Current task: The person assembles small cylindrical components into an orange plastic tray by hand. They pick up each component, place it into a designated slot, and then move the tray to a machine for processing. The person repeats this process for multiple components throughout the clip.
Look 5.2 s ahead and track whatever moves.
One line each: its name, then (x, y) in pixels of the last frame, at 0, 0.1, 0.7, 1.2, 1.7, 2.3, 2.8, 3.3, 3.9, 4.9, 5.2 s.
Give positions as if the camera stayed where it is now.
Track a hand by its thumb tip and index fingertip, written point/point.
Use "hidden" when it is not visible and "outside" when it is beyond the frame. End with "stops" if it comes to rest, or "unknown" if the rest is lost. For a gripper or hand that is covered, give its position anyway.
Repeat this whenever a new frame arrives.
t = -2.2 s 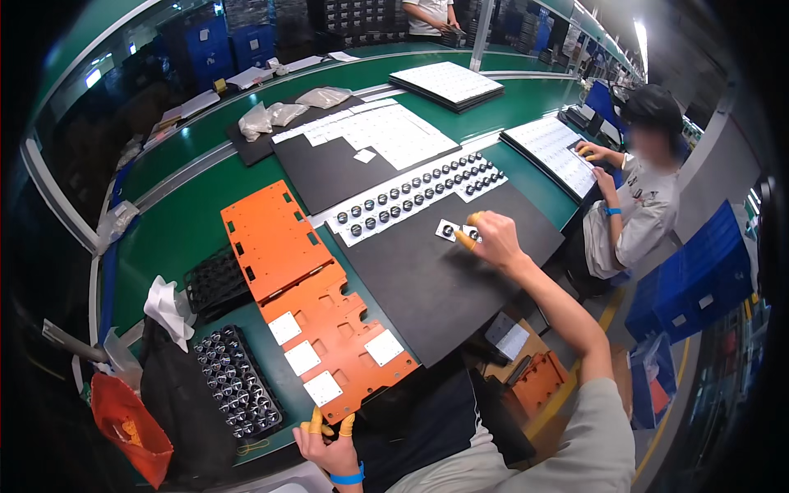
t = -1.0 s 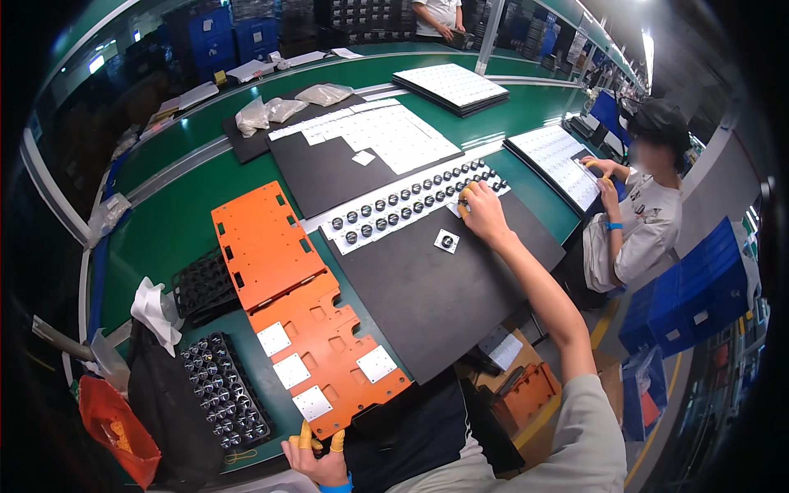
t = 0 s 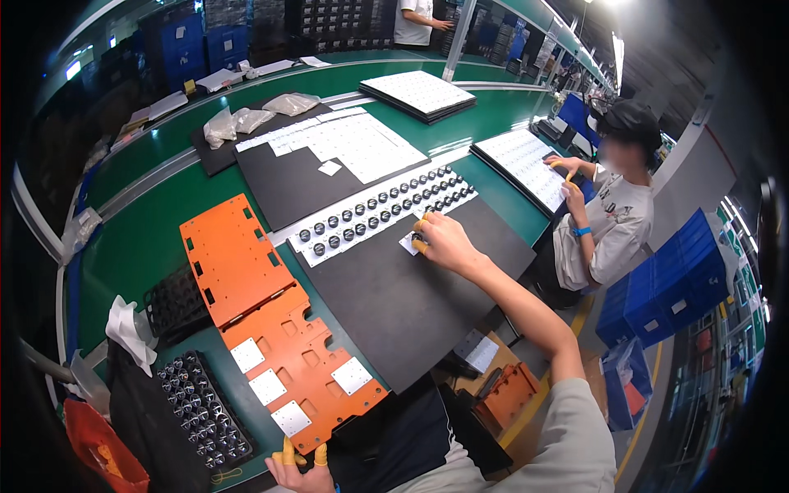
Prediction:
white square plate with black cylinder: (413, 243) (415, 238) (421, 220) stops
white square plate with black cylinder: (351, 376) (351, 376) (351, 376) (351, 376) (353, 374) (350, 334) (406, 237) (409, 232) (412, 222) stops
right hand: (419, 243)/(419, 229) (419, 239)/(423, 227) (422, 221)/(427, 214) (416, 220)/(424, 207) (351, 375)/(375, 360) (357, 326)/(372, 330) (428, 242)/(426, 235) (409, 233)/(411, 223) (410, 225)/(412, 209) (267, 390)/(272, 379) (276, 373)/(291, 362)

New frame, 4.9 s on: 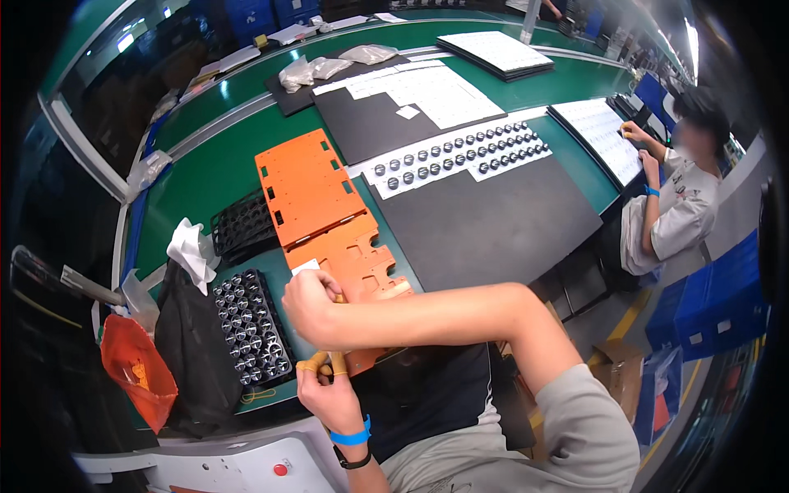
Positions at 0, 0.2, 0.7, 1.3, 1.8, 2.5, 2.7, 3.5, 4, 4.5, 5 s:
white square plate with black cylinder: hidden hidden (488, 224) (485, 209) (474, 178) (474, 171) stops
white square plate with black cylinder: (330, 359) (341, 336) (441, 251) (444, 221) (445, 214) (449, 209) (448, 208) (468, 179) stops
white square plate with black cylinder: (306, 270) (306, 270) (306, 270) (306, 270) (306, 270) (306, 270) (306, 270) (306, 270) (306, 270) (376, 220) (436, 179)
left hand: (338, 353)/(327, 356) (342, 349)/(334, 361) (429, 273)/(424, 273) (446, 242)/(447, 239) (450, 249)/(447, 243) (449, 243)/(434, 220) (448, 246)/(424, 223) (453, 242)/(424, 218) (458, 245)/(441, 234) (455, 247)/(427, 221) (455, 241)/(431, 222)
right hand: (320, 316)/(328, 306) (334, 297)/(350, 289) (499, 218)/(498, 227) (484, 211)/(490, 198) (472, 181)/(478, 169) (460, 191)/(469, 181) (449, 211)/(459, 198) (467, 187)/(467, 174) (417, 201)/(417, 185) (309, 287)/(314, 280) (449, 175)/(454, 182)

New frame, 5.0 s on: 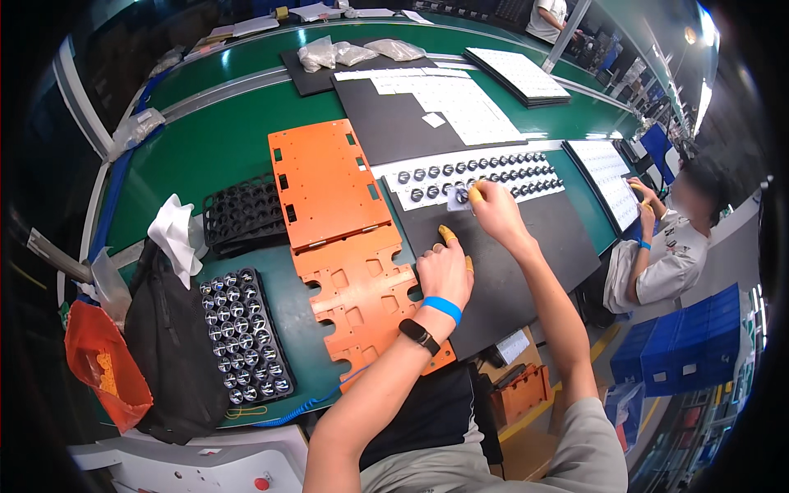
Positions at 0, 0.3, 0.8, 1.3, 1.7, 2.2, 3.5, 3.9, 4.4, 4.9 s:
white square plate with black cylinder: (459, 197) (463, 218) (469, 210) (470, 205) stops
stack of white square plates: hidden hidden hidden hidden hidden (378, 88) (372, 116) (380, 127) stops
flat white square plate: (433, 120) (433, 120) (433, 120) (433, 120) (433, 120) (433, 120) (433, 120) (425, 115) (416, 110) (397, 103)
left hand: (462, 262)/(442, 240) (449, 259)/(434, 244) (454, 261)/(437, 245) (455, 258)/(438, 246) (462, 260)/(443, 251) (453, 278)/(443, 271) (460, 273)/(442, 264) stops
right hand: (471, 195)/(471, 203) (474, 207)/(480, 205) (471, 213)/(475, 199) (470, 207)/(475, 193) (418, 145)/(425, 128) (367, 95)/(387, 83) (363, 132)/(365, 116) (390, 119)/(412, 102) (395, 130)/(412, 120) (380, 122)/(396, 111)

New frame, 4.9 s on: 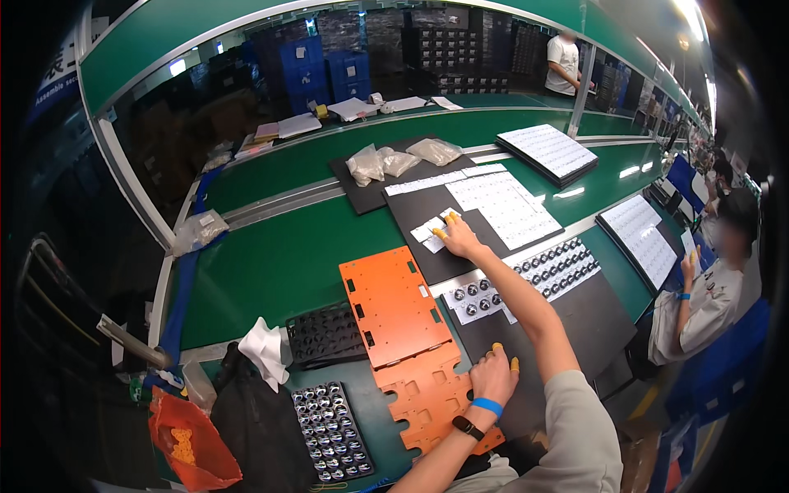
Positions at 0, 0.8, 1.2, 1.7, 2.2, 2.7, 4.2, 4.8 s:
stack of white square plates: (434, 243) (434, 243) (434, 243) (434, 243) (429, 240) (419, 242) (492, 345) (491, 348)
flat white square plate: (434, 224) (434, 224) (434, 224) (434, 224) (422, 227) hidden (440, 247) hidden
left hand: (514, 362)/(498, 356) (514, 362)/(500, 356) (516, 362)/(501, 356) (519, 362)/(504, 353) (512, 367)/(502, 359) (507, 360)/(501, 359) (480, 323)/(491, 319) (486, 337)/(491, 328)
right hand: (435, 231)/(448, 217) (468, 239)/(459, 233) (471, 231)/(467, 228) (434, 224)/(449, 209) (406, 253)/(418, 227) (417, 248)/(423, 248) (445, 252)/(450, 252) (416, 259)/(421, 254)

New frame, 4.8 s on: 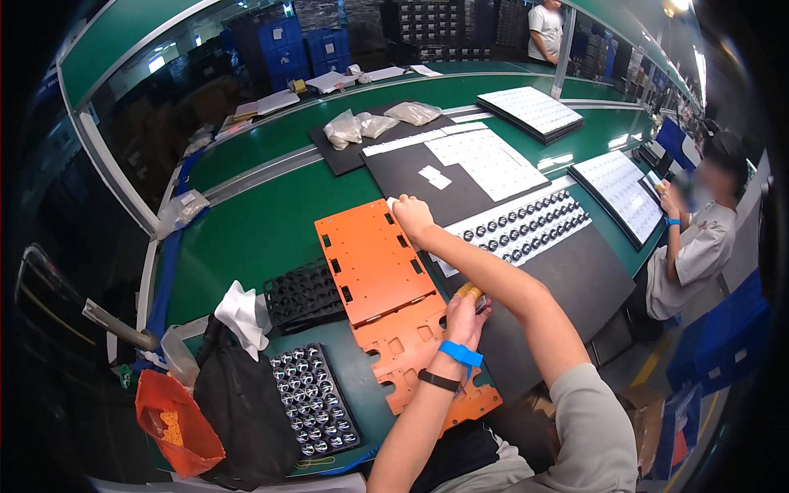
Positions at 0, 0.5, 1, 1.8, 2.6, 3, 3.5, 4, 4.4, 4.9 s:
stack of white square plates: (478, 301) (477, 299) (460, 297) (464, 296) (482, 314) (482, 314) (484, 309) (498, 323) stops
flat white square plate: (393, 203) (403, 190) (440, 198) hidden (474, 265) (471, 260) (483, 301) hidden hidden hidden
flat white square plate: (429, 173) (429, 173) (429, 173) (429, 173) (429, 173) (429, 173) (429, 173) (426, 171) (402, 187) (390, 203)
flat white square plate: (440, 181) (440, 181) (440, 181) (440, 181) (440, 181) (440, 181) (440, 181) (425, 187) (414, 191) hidden
left hand: (473, 291)/(478, 282) (473, 288)/(479, 280) (451, 272)/(471, 271) (448, 277)/(465, 267) (474, 291)/(484, 291) (473, 288)/(484, 289) (468, 284)/(493, 284) (486, 298)/(504, 299) (484, 300)/(502, 297) (482, 298)/(501, 293)
right hand: (396, 218)/(401, 213) (417, 200)/(417, 194) (458, 212)/(455, 203) (453, 263)/(464, 254) (469, 254)/(490, 250) (465, 270)/(487, 264) (492, 301)/(506, 286) (415, 185)/(434, 164) (385, 214)/(408, 183) (395, 225)/(395, 213)

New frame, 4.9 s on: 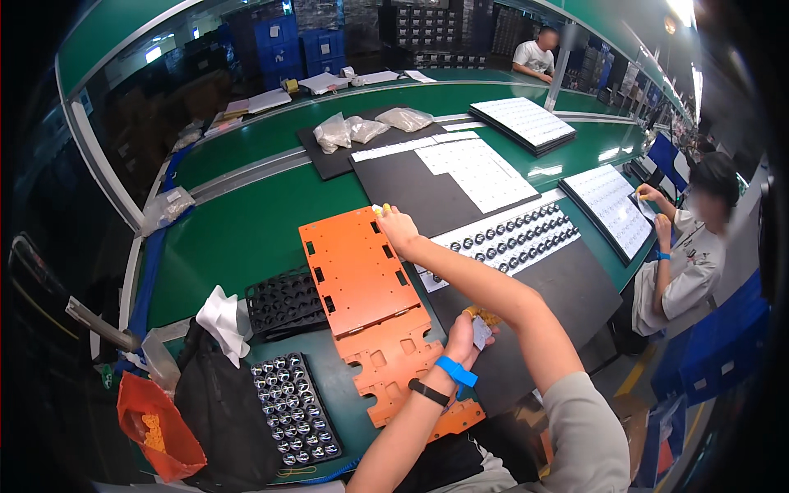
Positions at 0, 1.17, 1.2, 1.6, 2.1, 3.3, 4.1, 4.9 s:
stack of white square plates: (481, 332) (479, 330) (481, 329) (474, 321) (471, 318) (461, 310) (478, 309) (489, 309)
flat white square plate: (378, 210) (393, 188) (397, 187) (460, 253) (472, 310) hidden hidden hidden
flat white square plate: hidden (398, 191) (402, 190) (466, 255) (475, 312) hidden hidden hidden
left hand: (469, 311)/(488, 306) (472, 305)/(489, 307) (473, 303)/(489, 306) (457, 296)/(481, 299) (453, 292)/(482, 291) (454, 292)/(464, 286) (476, 290)/(483, 286) (496, 305)/(495, 292)
right hand: (383, 232)/(383, 220) (405, 201)/(407, 199) (409, 200)/(411, 198) (476, 262)/(469, 246) (492, 318)/(490, 307) (497, 314)/(495, 307) (516, 308)/(514, 301) (311, 424)/(319, 408)

